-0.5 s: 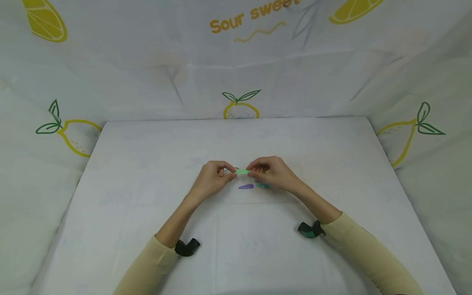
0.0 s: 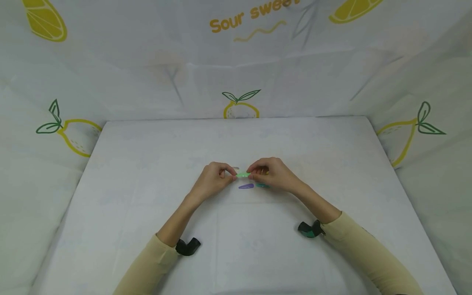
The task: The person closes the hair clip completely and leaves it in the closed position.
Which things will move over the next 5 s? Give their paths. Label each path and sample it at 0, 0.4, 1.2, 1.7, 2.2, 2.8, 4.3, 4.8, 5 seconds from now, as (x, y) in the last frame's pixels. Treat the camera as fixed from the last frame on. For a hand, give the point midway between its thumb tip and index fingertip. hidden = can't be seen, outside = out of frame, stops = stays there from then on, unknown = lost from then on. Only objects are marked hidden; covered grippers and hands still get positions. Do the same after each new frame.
left hand: (241, 178) (242, 180) (242, 182) (243, 183) (241, 180) (235, 174) (234, 171) stops
right hand: (254, 177) (255, 179) (255, 180) (255, 178) (251, 175) (246, 172) (244, 170) stops

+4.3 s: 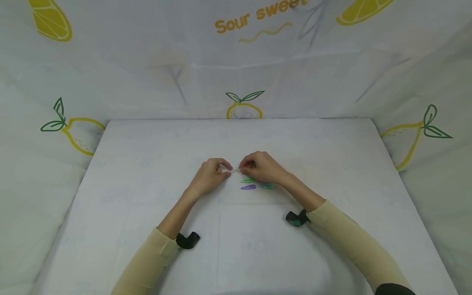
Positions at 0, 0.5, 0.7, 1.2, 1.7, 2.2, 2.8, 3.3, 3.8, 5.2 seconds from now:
white hair clip: (235, 170) (237, 169) (239, 168) (240, 168) (240, 168) (241, 166) (243, 166) (245, 169) (245, 171) (246, 173)
right hand: (247, 171) (248, 169) (249, 169) (251, 170) (252, 167) (252, 167) (255, 168) (256, 170) (256, 172) (257, 175)

